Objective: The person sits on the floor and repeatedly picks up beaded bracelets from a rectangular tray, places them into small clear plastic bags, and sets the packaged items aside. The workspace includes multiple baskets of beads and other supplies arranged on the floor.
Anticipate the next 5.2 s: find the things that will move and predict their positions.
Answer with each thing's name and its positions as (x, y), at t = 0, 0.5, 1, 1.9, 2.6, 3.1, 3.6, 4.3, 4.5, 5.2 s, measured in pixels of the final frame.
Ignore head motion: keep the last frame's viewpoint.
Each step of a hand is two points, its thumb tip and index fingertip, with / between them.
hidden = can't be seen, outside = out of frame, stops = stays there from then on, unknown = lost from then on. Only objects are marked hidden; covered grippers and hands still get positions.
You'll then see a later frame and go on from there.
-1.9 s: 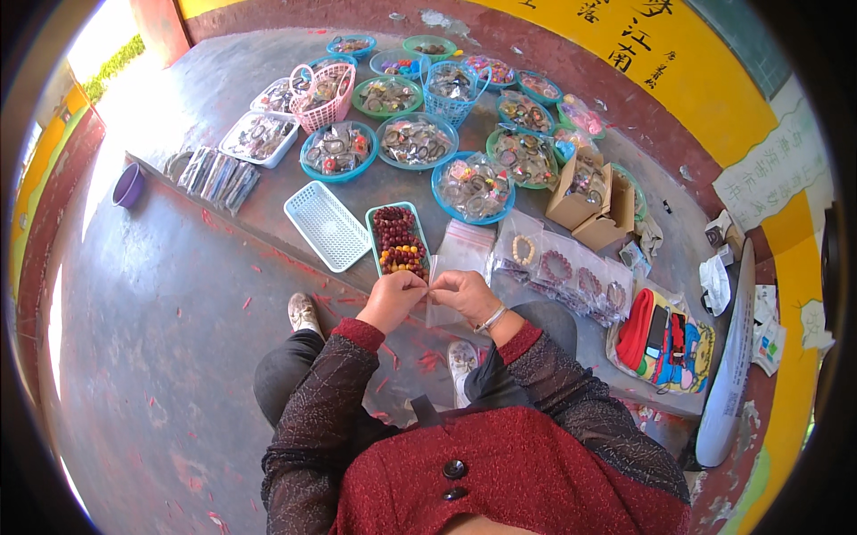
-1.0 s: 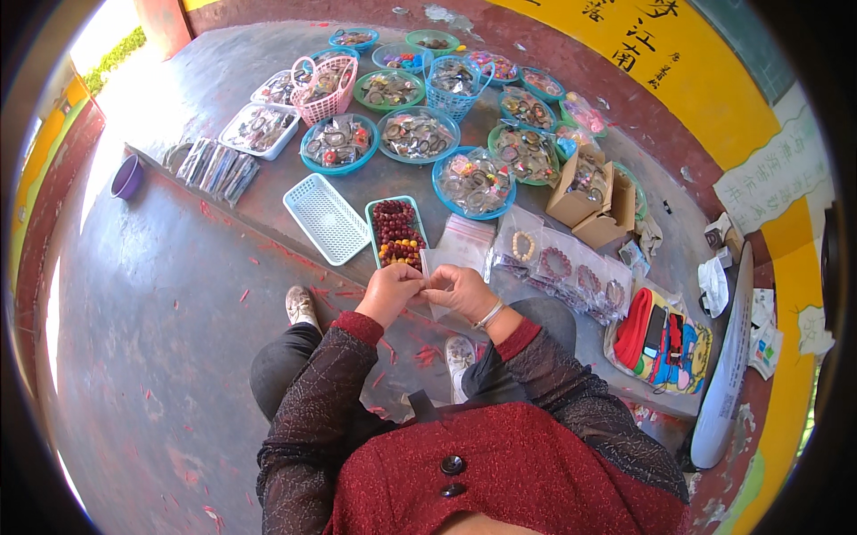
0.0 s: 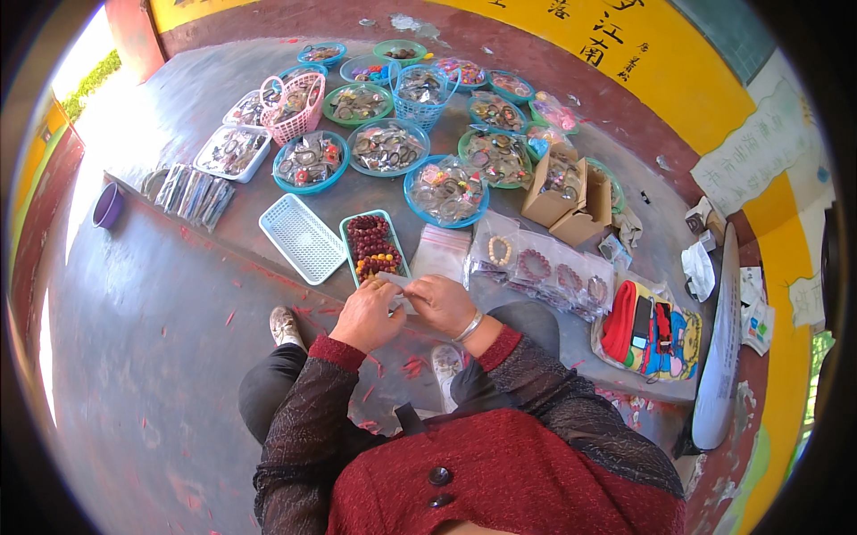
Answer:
small clear zip bag: (396, 293) (406, 307) (408, 316) (330, 291) (348, 299) (364, 303) (368, 306) (385, 322) (385, 313) (394, 316)
dark red beaded bracelet: hidden hidden hidden hidden (385, 261) (413, 219) (429, 265) (385, 295) (398, 298) (392, 316)
left hand: (396, 308)/(399, 293) (387, 308)/(390, 302) (391, 316)/(395, 309) (302, 283)/(302, 281) (323, 289)/(324, 290) (339, 290)/(338, 292) (346, 293)/(344, 296) (366, 301)/(365, 299) (366, 300)/(368, 297) (381, 303)/(383, 300)
right hand: (412, 299)/(407, 295) (415, 296)/(414, 288) (419, 310)/(419, 305) (386, 270)/(393, 243) (389, 260)/(394, 255) (430, 238)/(408, 230) (430, 273)/(419, 254) (424, 294)/(402, 292) (427, 292)/(404, 290) (406, 304)/(401, 299)

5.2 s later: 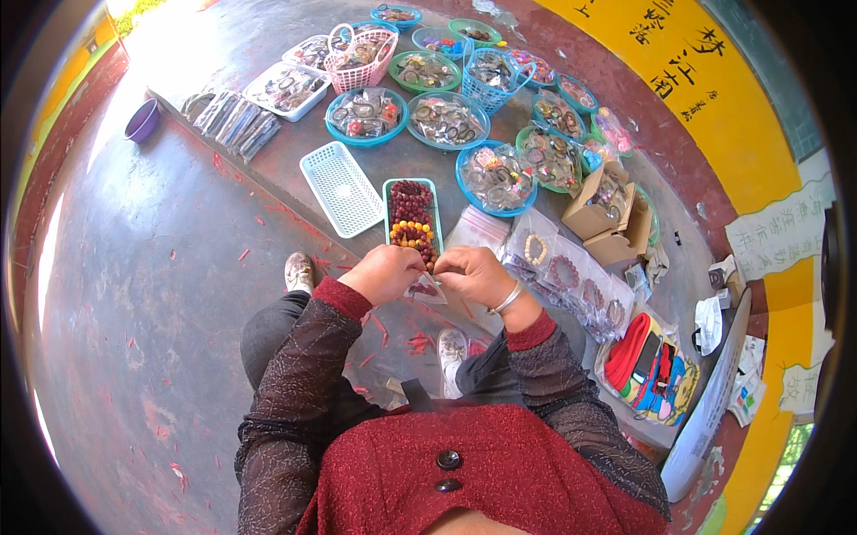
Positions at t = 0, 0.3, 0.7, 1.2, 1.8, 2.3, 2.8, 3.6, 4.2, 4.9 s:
small clear zip bag: (426, 288) (429, 276) (428, 265) (454, 247) (411, 202) (432, 235) (553, 262) (535, 244) stops
dark red beaded bracelet: (423, 288) (421, 280) (427, 273) (459, 269) (418, 240) (450, 274) (563, 294) (533, 252) stops
left hand: (415, 272)/(418, 269) (406, 262)/(410, 259) (406, 236)/(406, 238) (437, 270)/(442, 247) (399, 218)/(414, 217) (387, 213)/(404, 209) (403, 219)/(418, 225) (407, 218)/(420, 225) (408, 220)/(420, 227) (280, 174)/(292, 182)
right hand: (442, 279)/(438, 272) (453, 286)/(444, 260) (450, 258)/(444, 251) (499, 217)/(482, 220) (461, 233)/(450, 220) (470, 258)/(459, 247) (574, 280)/(564, 271) (549, 254)/(547, 256) (558, 263)/(558, 265) (454, 247)/(453, 246)

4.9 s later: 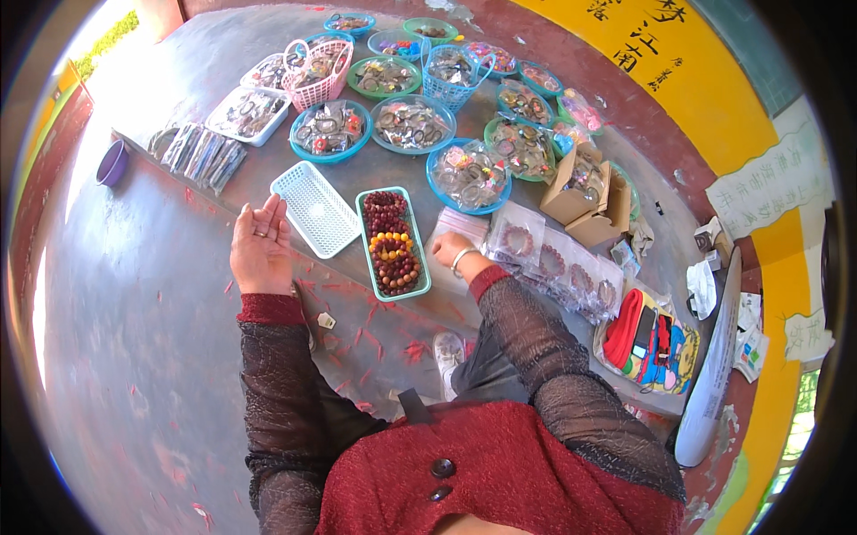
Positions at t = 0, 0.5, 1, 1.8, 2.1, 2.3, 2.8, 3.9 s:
small clear zip bag: (459, 234) (456, 244) (454, 248) (400, 267) (407, 282) (414, 291) (414, 289) (425, 284)
left hand: (247, 209)/(260, 216) (257, 209)/(269, 211) (279, 211)/(291, 218) (387, 260)/(395, 258) (397, 270)/(405, 264) (406, 283)/(417, 276) (408, 284)/(417, 273) (405, 279)/(402, 276)
right hand: (434, 252)/(433, 251) (444, 282)/(445, 276) (462, 252)/(463, 252) (417, 330)/(409, 316) (447, 265)/(447, 243) (446, 273)/(438, 265) (441, 273)/(437, 271) (427, 287)/(429, 265)

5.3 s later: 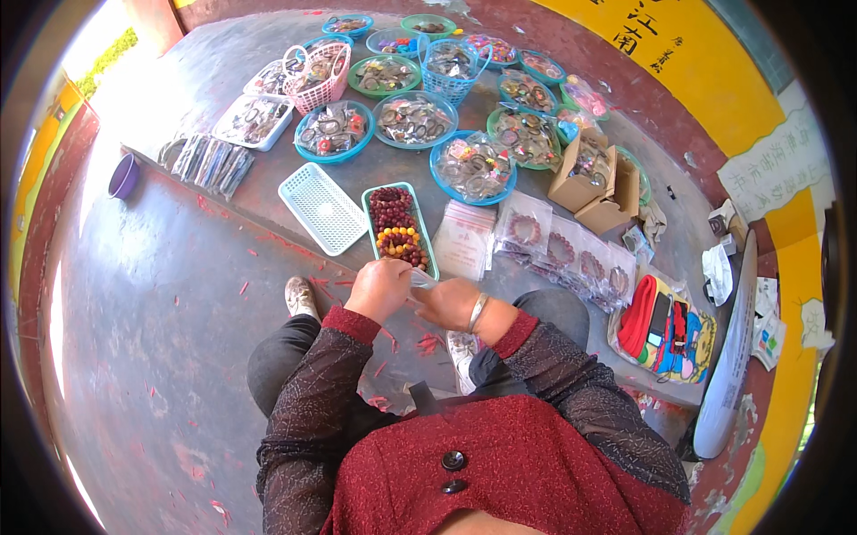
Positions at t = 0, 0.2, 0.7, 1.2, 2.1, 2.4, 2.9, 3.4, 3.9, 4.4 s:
small clear zip bag: (420, 282) (420, 275) (419, 252) (417, 254) (342, 250) (335, 248) (350, 248) (381, 264) (410, 282) (410, 284)
dark red beaded bracelet: hidden hidden hidden hidden hidden (402, 251) (405, 245) (428, 233) (418, 258) (414, 272)
left hand: (411, 271)/(408, 272) (421, 272)/(413, 257) (375, 247)/(381, 248) (380, 247)/(370, 235) (318, 247)/(320, 246) (308, 248)/(311, 249) (324, 249)/(325, 250) (355, 261)/(355, 266) (393, 268)/(388, 272) (401, 271)/(400, 274)
right hand: (423, 307)/(428, 303) (422, 287)/(418, 285) (466, 238)/(441, 227) (449, 258)/(435, 250) (434, 234)/(431, 220) (418, 252)/(423, 245) (413, 240)/(420, 235) (445, 224)/(436, 214) (440, 252)/(430, 238) (427, 275)/(419, 265)

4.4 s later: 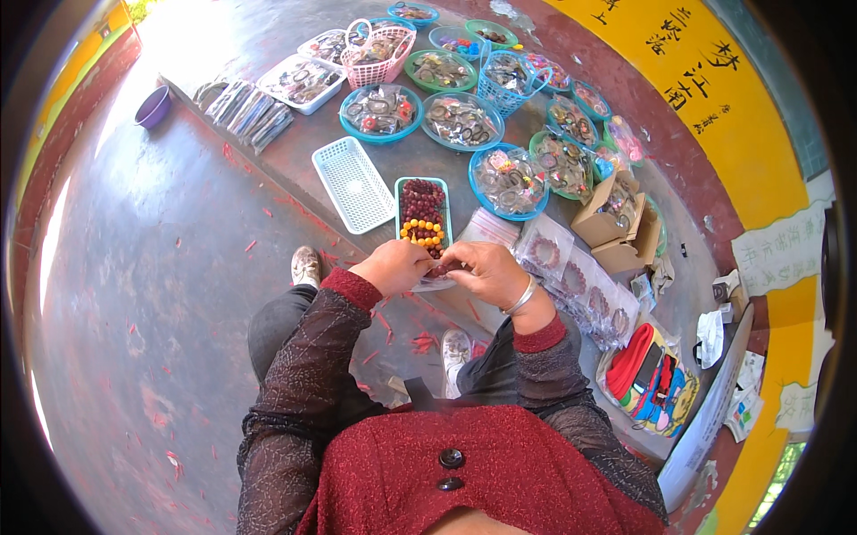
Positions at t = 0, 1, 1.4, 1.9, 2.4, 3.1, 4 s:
small clear zip bag: (433, 280) (434, 258) (453, 210) (445, 231) (448, 225) (537, 237) (578, 282)
dark red beaded bracelet: (441, 269) (432, 279) (438, 251) (441, 254) (441, 250) (532, 252) (571, 291)
left hand: (425, 265)/(422, 267) (408, 225)/(420, 236) (394, 197)/(420, 206) (422, 232)/(432, 230) (391, 202)/(428, 215) (397, 216)/(412, 215) (413, 224)/(423, 227)
right hand: (453, 274)/(448, 263) (456, 291)/(436, 266) (468, 246)/(453, 234) (464, 241)/(450, 232) (467, 244)/(457, 211) (550, 245)/(540, 230) (585, 282)/(583, 282)

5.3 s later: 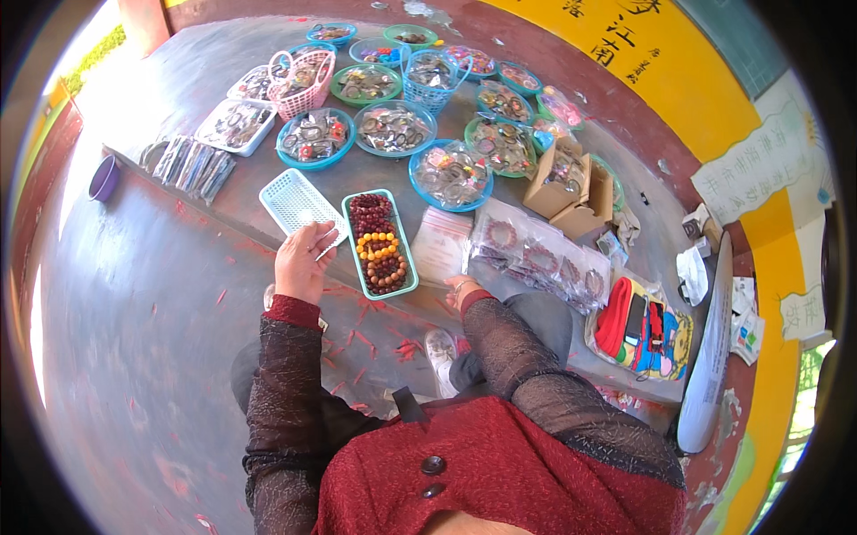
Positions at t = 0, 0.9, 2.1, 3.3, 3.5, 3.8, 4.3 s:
small clear zip bag: (441, 246) (443, 251) (411, 274) (408, 269) (401, 268) (406, 275) (412, 274)
left hand: (309, 225)/(320, 227) (338, 228)/(350, 235) (394, 272)/(401, 257) (409, 269)/(410, 275) (402, 266)/(408, 268) (406, 269)/(408, 272) (403, 278)/(402, 279)
right hand: (446, 280)/(449, 285) (464, 235)/(463, 238) (429, 277)/(424, 266) (419, 277)/(422, 267) (415, 281)/(414, 264) (415, 281)/(411, 270) (424, 268)/(419, 266)

